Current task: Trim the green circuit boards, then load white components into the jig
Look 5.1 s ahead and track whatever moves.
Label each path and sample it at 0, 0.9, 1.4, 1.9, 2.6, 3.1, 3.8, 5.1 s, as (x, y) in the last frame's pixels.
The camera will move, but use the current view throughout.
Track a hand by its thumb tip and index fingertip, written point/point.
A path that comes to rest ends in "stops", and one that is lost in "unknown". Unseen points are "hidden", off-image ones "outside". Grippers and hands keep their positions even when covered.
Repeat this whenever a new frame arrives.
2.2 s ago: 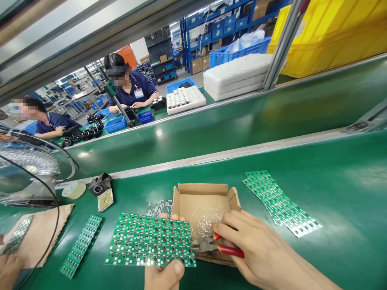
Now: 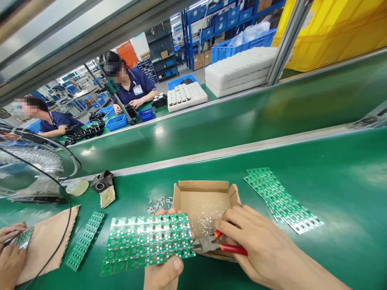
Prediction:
green circuit board panel: (149, 241) (150, 238) (151, 239) (159, 243) (163, 241) stops
red-handled cutting pliers: (216, 244) (216, 243) (216, 240) (216, 225) (216, 229) (215, 226) (215, 226) (217, 233)
left hand: (172, 248)/(158, 214) (24, 209)/(18, 204) (27, 218)/(21, 217) (13, 208)/(30, 194) (157, 250)/(149, 224) (171, 255)/(164, 223) (172, 253)/(165, 223) (184, 255)/(174, 219)
right hand: (231, 238)/(222, 240) (231, 235)/(221, 238) (232, 237)/(224, 240) (232, 222)/(221, 221) (234, 229)/(225, 231) (229, 224)/(219, 223) (229, 225)/(218, 224) (233, 231)/(227, 235)

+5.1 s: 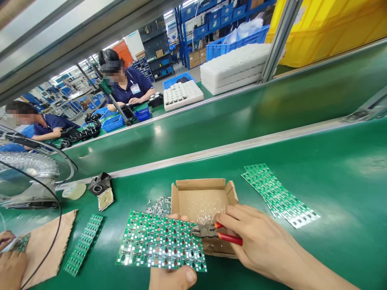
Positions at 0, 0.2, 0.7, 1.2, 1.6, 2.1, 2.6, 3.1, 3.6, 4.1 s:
red-handled cutting pliers: (215, 232) (215, 227) (214, 232) (214, 233) (214, 235) (215, 233) (213, 236) (213, 239) stops
left hand: (182, 256)/(172, 219) (180, 255)/(171, 217) (181, 259)/(170, 218) (181, 260)/(166, 218) (183, 258)/(169, 217) (184, 258)/(170, 217) (183, 257)/(170, 217) (176, 253)/(160, 220) (172, 252)/(158, 223) (173, 250)/(160, 224)
right hand: (231, 229)/(225, 233) (230, 225)/(223, 228) (228, 229)/(220, 231) (228, 230)/(221, 232) (226, 230)/(220, 233) (230, 230)/(223, 234) (227, 230)/(221, 235) (231, 237)/(222, 240) (232, 239)/(226, 243) (228, 238)/(221, 240)

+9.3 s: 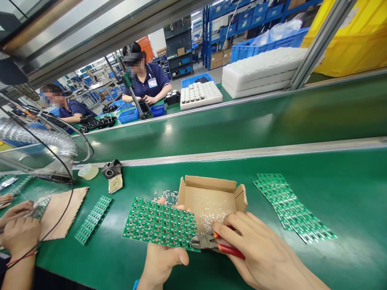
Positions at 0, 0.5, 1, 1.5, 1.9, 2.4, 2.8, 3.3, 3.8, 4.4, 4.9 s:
green circuit board panel: (163, 223) (163, 224) (163, 225) (167, 234) (171, 243) (171, 242) (173, 241) (172, 235) (173, 236) (171, 236) (170, 234)
red-handled cutting pliers: (216, 243) (217, 245) (215, 243) (218, 227) (217, 227) (219, 228) (217, 227) (218, 228) stops
left hand: (184, 255)/(151, 202) (181, 257)/(155, 203) (169, 228)/(166, 208) (105, 216)/(116, 203) (36, 210)/(32, 203) (41, 216)/(39, 222) (21, 194)/(35, 181) (38, 186)/(47, 189) (38, 198)/(50, 196) (25, 208)/(39, 207) (33, 206)/(29, 214)
right hand: (226, 236)/(219, 239) (229, 239)/(224, 247) (225, 237)/(216, 239) (228, 224)/(217, 222) (228, 225)/(218, 223) (234, 226)/(225, 230) (228, 224)/(218, 224) (228, 224)/(219, 226) (228, 227)/(221, 230) (227, 225)/(218, 227) (231, 226)/(221, 229)

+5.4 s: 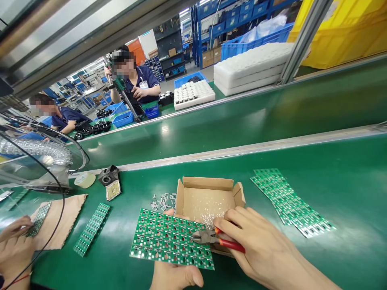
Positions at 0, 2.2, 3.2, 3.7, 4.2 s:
red-handled cutting pliers: (217, 238) (217, 239) (218, 244) (216, 242) (224, 227)
left hand: (24, 228)/(28, 224) (186, 275)/(163, 214) (180, 240)/(177, 219) (64, 219)/(89, 202) (22, 229)/(69, 207)
right hand: (228, 232)/(222, 237) (228, 232)/(221, 236) (232, 237)/(224, 243) (225, 234)/(219, 238) (233, 222)/(224, 225)

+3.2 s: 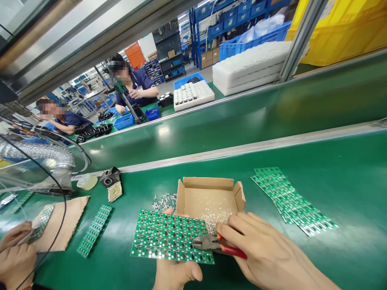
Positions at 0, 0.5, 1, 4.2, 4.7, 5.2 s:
green circuit board panel: (173, 237) (172, 237) (169, 236) hidden (176, 247) (179, 252)
red-handled cutting pliers: (218, 243) (217, 241) (224, 226) (216, 250) (219, 229) (218, 230)
left hand: (181, 239)/(177, 219) (67, 220)/(91, 203) (28, 230)/(72, 208) unknown
right hand: (232, 236)/(225, 242) (225, 234)/(219, 237) (232, 221)/(224, 224) (227, 245)/(217, 247) (228, 225)/(216, 222) (228, 225)/(220, 227)

